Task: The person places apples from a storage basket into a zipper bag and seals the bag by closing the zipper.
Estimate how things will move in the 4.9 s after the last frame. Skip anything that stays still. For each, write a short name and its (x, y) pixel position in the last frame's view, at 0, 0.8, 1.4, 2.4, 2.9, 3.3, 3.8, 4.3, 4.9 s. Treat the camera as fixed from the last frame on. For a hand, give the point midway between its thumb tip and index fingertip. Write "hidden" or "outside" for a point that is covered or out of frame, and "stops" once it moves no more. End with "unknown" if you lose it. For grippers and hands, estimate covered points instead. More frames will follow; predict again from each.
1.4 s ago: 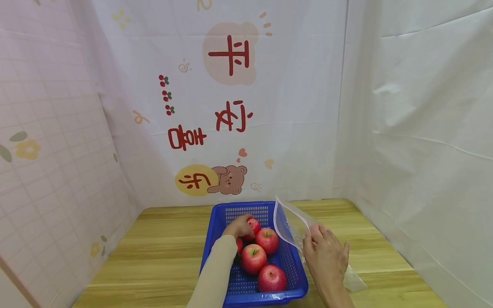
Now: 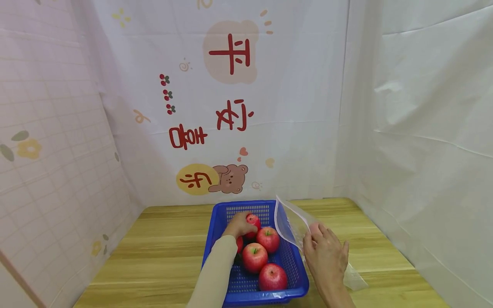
red apple: (251, 225) (254, 214) (255, 208) (264, 201) (272, 205) (276, 209) (281, 213) (285, 218) (290, 220)
left hand: (255, 224) (255, 210) (257, 204) (265, 196) (273, 199) (278, 205) (283, 210) (289, 215) (295, 218)
right hand: (311, 236) (310, 235) (310, 235) (308, 234) (308, 230) (308, 227) stops

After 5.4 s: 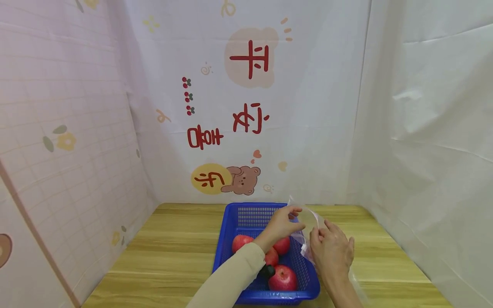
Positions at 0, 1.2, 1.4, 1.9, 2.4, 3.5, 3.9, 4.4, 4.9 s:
red apple: (280, 244) (280, 244) (280, 244) (280, 244) (280, 244) (276, 230) (273, 224) (271, 216) (272, 207)
left hand: (306, 220) (278, 205) (271, 206) (266, 214) (273, 221) (280, 231) (277, 221) (273, 211) (274, 202)

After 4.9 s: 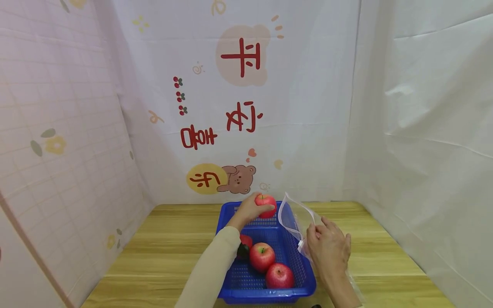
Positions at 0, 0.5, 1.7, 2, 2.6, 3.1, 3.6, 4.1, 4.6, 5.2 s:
red apple: (266, 206) (281, 199) hidden hidden hidden hidden hidden hidden hidden hidden
left hand: (269, 201) (284, 197) (303, 203) (292, 200) (274, 200) (268, 203) (266, 210) (268, 227) (269, 244) (269, 254)

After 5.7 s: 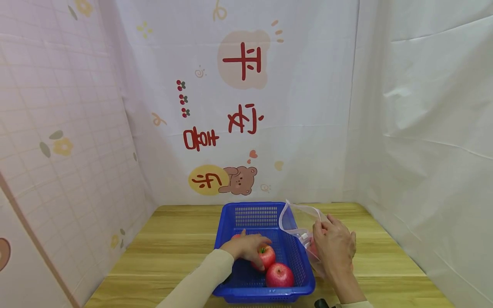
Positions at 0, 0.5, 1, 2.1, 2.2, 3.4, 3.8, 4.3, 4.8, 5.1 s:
red apple: (263, 258) (263, 257) (266, 251) (264, 226) (265, 223) (279, 207) (286, 211) (294, 214) (303, 222) (306, 227)
left hand: (268, 258) (268, 258) (271, 251) (268, 224) (268, 223) (284, 205) (291, 208) (298, 211) (304, 212) (296, 209)

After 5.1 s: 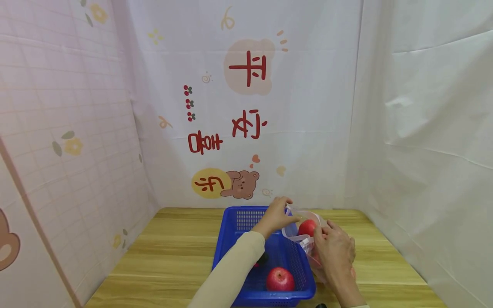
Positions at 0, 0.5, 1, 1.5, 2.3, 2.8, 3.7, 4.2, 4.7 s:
red apple: (256, 254) (256, 254) (256, 254) (256, 254) (255, 251) (256, 250) (258, 242) (258, 231) (260, 222)
left hand: (298, 213) (287, 209) (274, 214) (263, 225) (256, 248) (256, 248) (259, 241) (257, 228) (259, 218)

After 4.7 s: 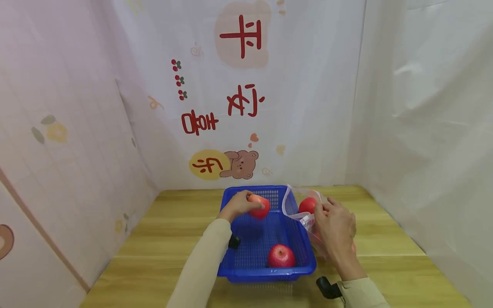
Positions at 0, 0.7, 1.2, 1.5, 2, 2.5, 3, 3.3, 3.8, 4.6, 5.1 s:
red apple: (258, 206) (260, 196) (269, 190) (275, 188) (282, 189) (293, 191) (304, 194) (309, 198) (308, 206) stops
left hand: (258, 201) (261, 191) (268, 185) (274, 184) (282, 185) (293, 186) (306, 190) (309, 190) (297, 189) (280, 204) (284, 224)

